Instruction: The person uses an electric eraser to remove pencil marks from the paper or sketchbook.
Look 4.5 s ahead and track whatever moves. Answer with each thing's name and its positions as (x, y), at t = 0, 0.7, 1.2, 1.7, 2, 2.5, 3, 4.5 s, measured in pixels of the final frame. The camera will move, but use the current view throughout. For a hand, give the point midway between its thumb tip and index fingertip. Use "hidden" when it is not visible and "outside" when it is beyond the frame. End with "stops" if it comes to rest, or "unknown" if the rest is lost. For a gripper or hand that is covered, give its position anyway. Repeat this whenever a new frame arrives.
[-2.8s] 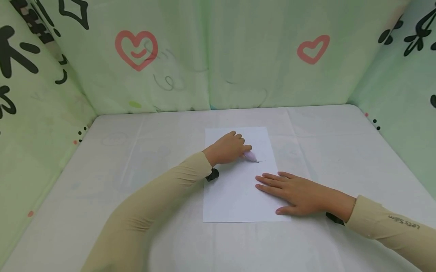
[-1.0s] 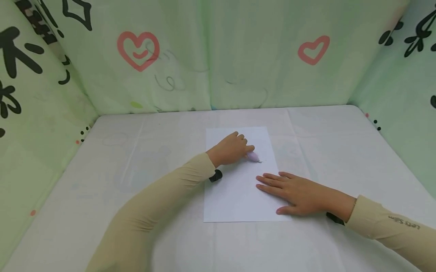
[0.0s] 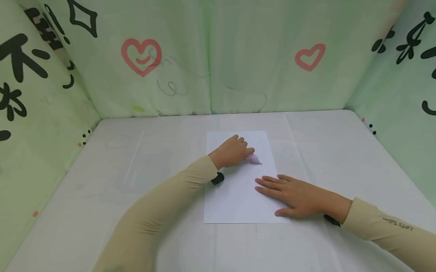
lilac electric eraser: (252, 159) (254, 158) (253, 158) (253, 158) (254, 159) (253, 159) (241, 149) hidden
left hand: (253, 156) (255, 155) (254, 155) (254, 155) (254, 156) (254, 156) (242, 148) unknown

